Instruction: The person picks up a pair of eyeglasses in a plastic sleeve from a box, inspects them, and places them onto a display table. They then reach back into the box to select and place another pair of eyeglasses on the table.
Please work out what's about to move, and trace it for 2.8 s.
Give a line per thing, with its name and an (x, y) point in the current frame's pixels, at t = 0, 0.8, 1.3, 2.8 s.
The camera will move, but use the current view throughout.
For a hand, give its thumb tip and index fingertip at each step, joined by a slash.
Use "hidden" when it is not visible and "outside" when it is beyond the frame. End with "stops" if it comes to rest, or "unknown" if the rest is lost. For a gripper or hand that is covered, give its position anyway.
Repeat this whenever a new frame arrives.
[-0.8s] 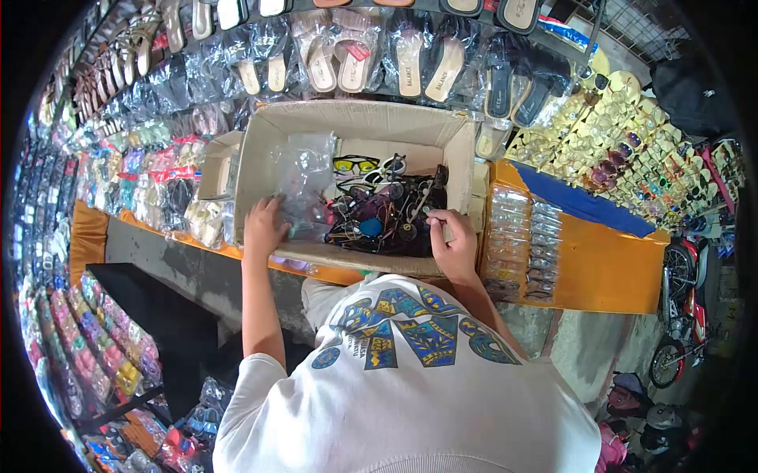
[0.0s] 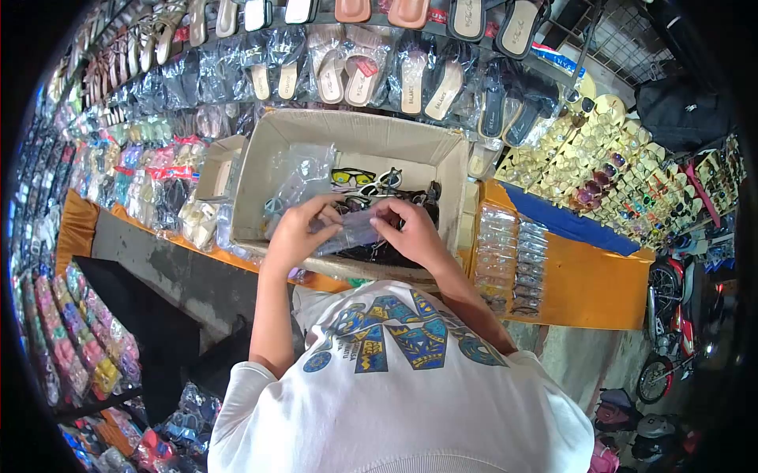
clear plastic sleeve: (349, 231) (304, 185) stops
left hand: (335, 229)/(341, 199) (306, 214)/(281, 186) (300, 209)/(273, 186) (305, 209)/(279, 187)
right hand: (374, 222)/(375, 205) (364, 168)/(367, 163) (352, 216)/(340, 210) (386, 260)/(369, 241)

